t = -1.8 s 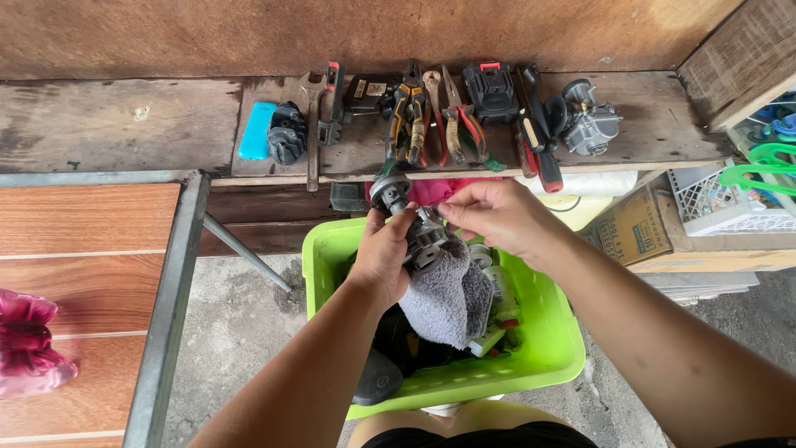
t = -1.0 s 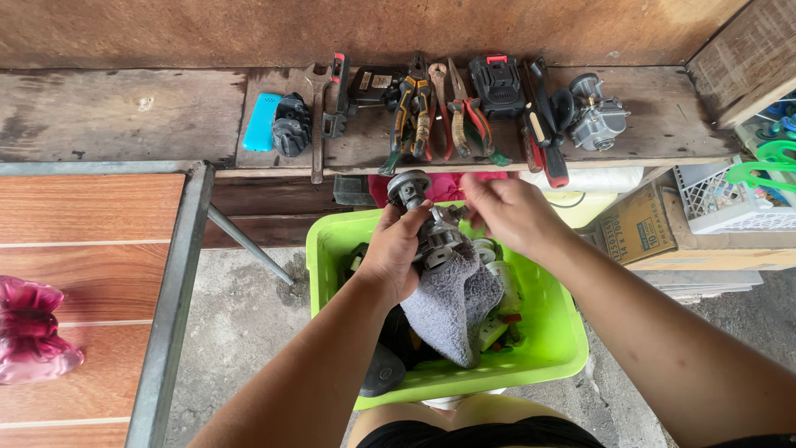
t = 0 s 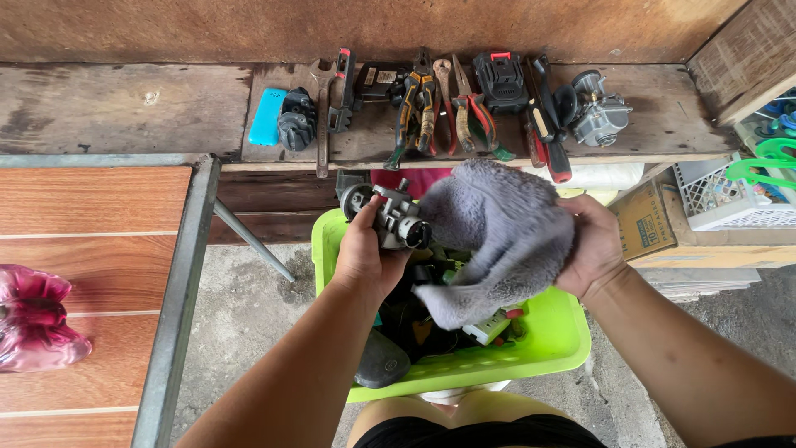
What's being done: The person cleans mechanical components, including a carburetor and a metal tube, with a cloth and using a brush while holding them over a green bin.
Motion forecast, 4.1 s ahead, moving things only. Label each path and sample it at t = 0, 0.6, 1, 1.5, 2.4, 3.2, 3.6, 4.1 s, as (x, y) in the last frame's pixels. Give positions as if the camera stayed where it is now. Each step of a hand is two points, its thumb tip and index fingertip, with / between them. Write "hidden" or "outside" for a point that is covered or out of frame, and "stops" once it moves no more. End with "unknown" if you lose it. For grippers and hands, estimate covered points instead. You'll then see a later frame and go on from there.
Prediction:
metal ignition switch assembly with cable: (391, 214) (406, 225) (421, 238) (409, 213) (403, 202) (396, 201) (387, 196) (387, 201)
gray cloth: (500, 236) (453, 263) (444, 212) (479, 294) (484, 282) (513, 290) (504, 246) (495, 262)
left hand: (376, 199)/(389, 196) (394, 203)/(418, 207) (408, 215)/(439, 225) (400, 205)/(419, 210) (379, 192)/(415, 189) (377, 190)/(406, 190) (366, 184)/(395, 184) (371, 188)/(399, 187)
right hand: (563, 199)/(515, 193) (447, 246)/(466, 222) (459, 235)/(465, 204) (456, 250)/(480, 238) (475, 259)/(459, 248) (510, 245)/(501, 252) (527, 231)/(510, 219) (496, 210)/(489, 203)

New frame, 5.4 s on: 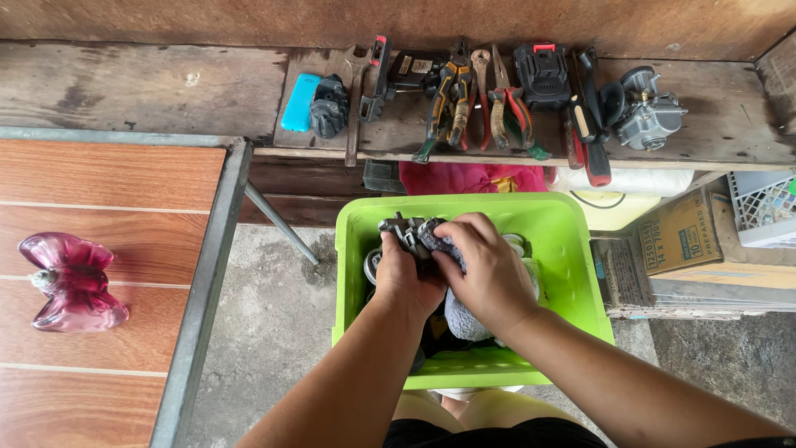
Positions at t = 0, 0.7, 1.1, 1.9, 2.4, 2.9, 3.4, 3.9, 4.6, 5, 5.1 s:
metal ignition switch assembly with cable: (405, 239) (411, 227) (407, 230) (406, 215) (421, 214) (415, 218) (419, 223) (425, 219) (432, 230) stops
gray cloth: (455, 280) (479, 304) (474, 297) (456, 281) (484, 265) (482, 272) (480, 281) (493, 241) (488, 260) (480, 271) (484, 264)
left hand: (385, 233)/(425, 218) (387, 215)/(426, 219) (382, 214)/(420, 219) (380, 200)/(415, 206) (405, 210)/(432, 200) (398, 196)/(433, 200) (399, 208)/(434, 215) (410, 191)/(445, 208) (412, 205)/(451, 227) stops
right hand: (439, 256)/(440, 233) (453, 243)/(450, 223) (447, 250)/(449, 235) (444, 256)/(437, 209) (470, 212)/(465, 177) (445, 240)/(433, 203) (445, 244)/(448, 221) (498, 181)/(502, 173) (470, 208)/(472, 204) (449, 228)/(453, 218) (460, 211)/(468, 202)

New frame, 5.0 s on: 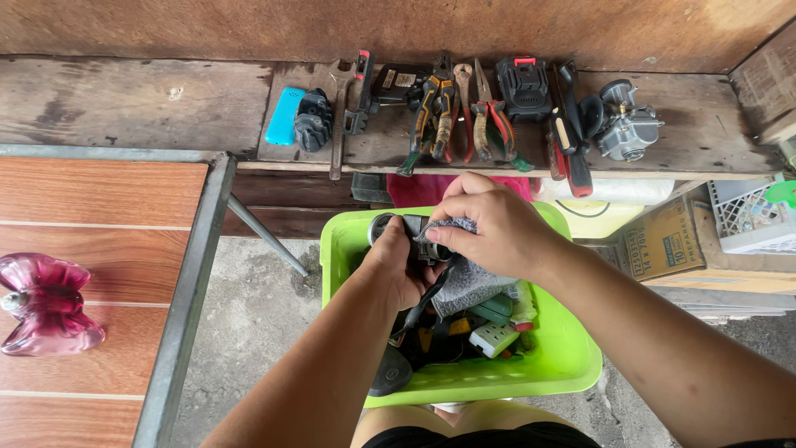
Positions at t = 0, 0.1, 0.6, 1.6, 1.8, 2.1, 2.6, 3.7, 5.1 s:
metal ignition switch assembly with cable: (415, 235) (420, 238) (415, 229) (417, 225) (418, 232) (421, 239) (431, 243) (431, 248) (430, 263)
gray cloth: (468, 276) (473, 269) (473, 256) (456, 273) (455, 280) (447, 283) (475, 259) (475, 257) (464, 276)
left hand: (397, 215)/(438, 233) (397, 217)/(437, 232) (393, 208)/(429, 221) (400, 199)/(431, 225) (409, 198)/(427, 233) (417, 203)/(434, 234) (413, 209)/(436, 241) (416, 216)/(436, 254) (429, 229)/(442, 257)
right hand: (437, 235)/(441, 224) (448, 218)/(455, 208) (450, 213)/(447, 204) (436, 227)/(441, 217) (432, 234)/(435, 233) (437, 246)/(437, 237) (451, 219)/(449, 217) (457, 221)/(459, 219) (432, 258)/(429, 216)

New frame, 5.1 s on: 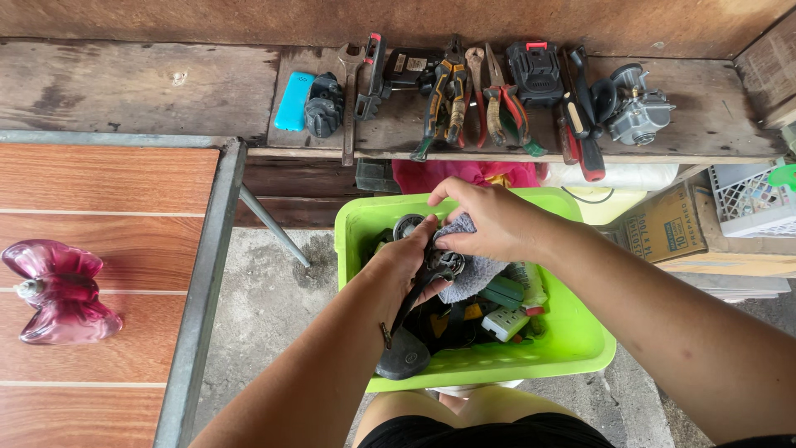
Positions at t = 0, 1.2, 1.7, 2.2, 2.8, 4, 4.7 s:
metal ignition switch assembly with cable: (435, 251) (454, 246) (456, 225) (460, 228) (457, 216) stops
gray cloth: (473, 264) (487, 272) (500, 267) (504, 265) (509, 248) (498, 263) (491, 265)
left hand: (435, 217)/(447, 246) (456, 210)/(463, 230) (450, 190)/(464, 222) (456, 193)/(470, 224) (436, 195)/(472, 206) (431, 190)/(455, 201) (437, 194)/(460, 206)
right hand: (441, 246)/(437, 204) (467, 254)/(463, 228) (496, 239)/(487, 215) (486, 230)/(496, 220) (511, 198)/(512, 192) (490, 227)/(494, 224) (468, 228)/(468, 216)

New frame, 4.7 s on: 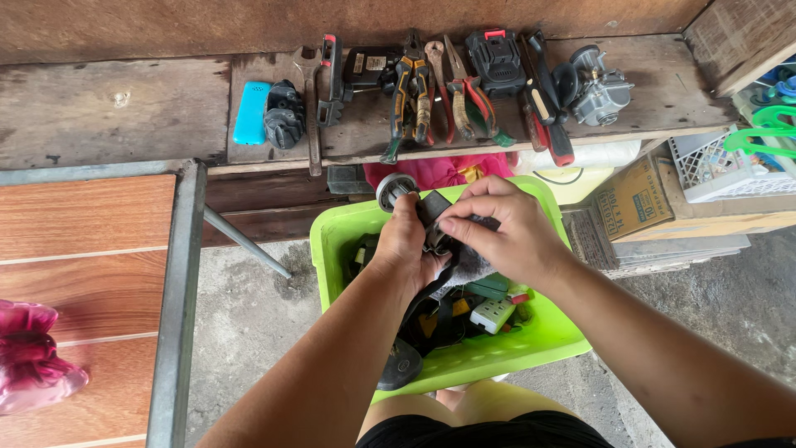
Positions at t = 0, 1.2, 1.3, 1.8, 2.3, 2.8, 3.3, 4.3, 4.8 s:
metal ignition switch assembly with cable: (428, 215) (435, 217) (430, 219) (440, 229) (500, 215) (649, 12) (601, 9) (580, 37) (597, 38)
gray cloth: (473, 263) (485, 264) (482, 269) (496, 306) (496, 306) (508, 289) (507, 280) (499, 283) (485, 289)
left hand: (411, 196)/(435, 204) (413, 194)/(450, 209) (407, 200)/(452, 214) (420, 208)/(446, 215) (472, 217)/(470, 221) (471, 272)/(451, 253) (458, 289)/(443, 279) (453, 301)/(432, 288) (437, 319)/(415, 303)
right hand: (445, 229)/(445, 217) (479, 230)/(474, 221) (485, 244)/(482, 234) (466, 224)/(465, 211) (510, 238)/(504, 221) (649, 48)/(658, 0) (615, 26)/outside (600, 42)/(605, 9) (547, 99)/(544, 99)

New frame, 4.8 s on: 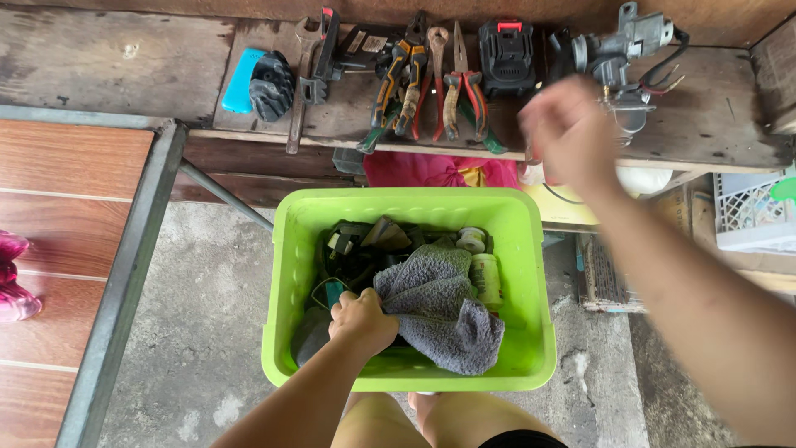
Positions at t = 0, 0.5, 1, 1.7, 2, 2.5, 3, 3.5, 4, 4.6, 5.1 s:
gray cloth: (439, 306) (428, 314) (447, 300) (419, 319) (404, 334) (429, 276) (426, 264) (538, 265) (474, 290) stops
yellow-handled hand tool: (369, 329) (369, 329) (369, 329) (369, 329) (369, 329) (369, 329) (369, 329) (369, 329) (369, 329) (422, 327) (400, 288)
left hand: (389, 324)/(375, 302) (403, 329)/(395, 269) (388, 288)/(386, 273) (403, 303)/(397, 300) (401, 340)/(393, 313) (369, 286)/(382, 266) (424, 327)/(446, 304) (371, 303)/(378, 288) (414, 339)/(419, 313) (423, 345)/(428, 327) (431, 267)/(425, 246)
right hand: (539, 117)/(535, 118) (403, 293)/(402, 285) (446, 266)/(451, 243) (430, 320)/(440, 285) (407, 325)/(417, 320) (499, 220)/(497, 216) (430, 260)/(432, 264) (586, 214)/(589, 219) (498, 289)/(517, 324) (505, 274)/(520, 286) (500, 253)/(472, 259)

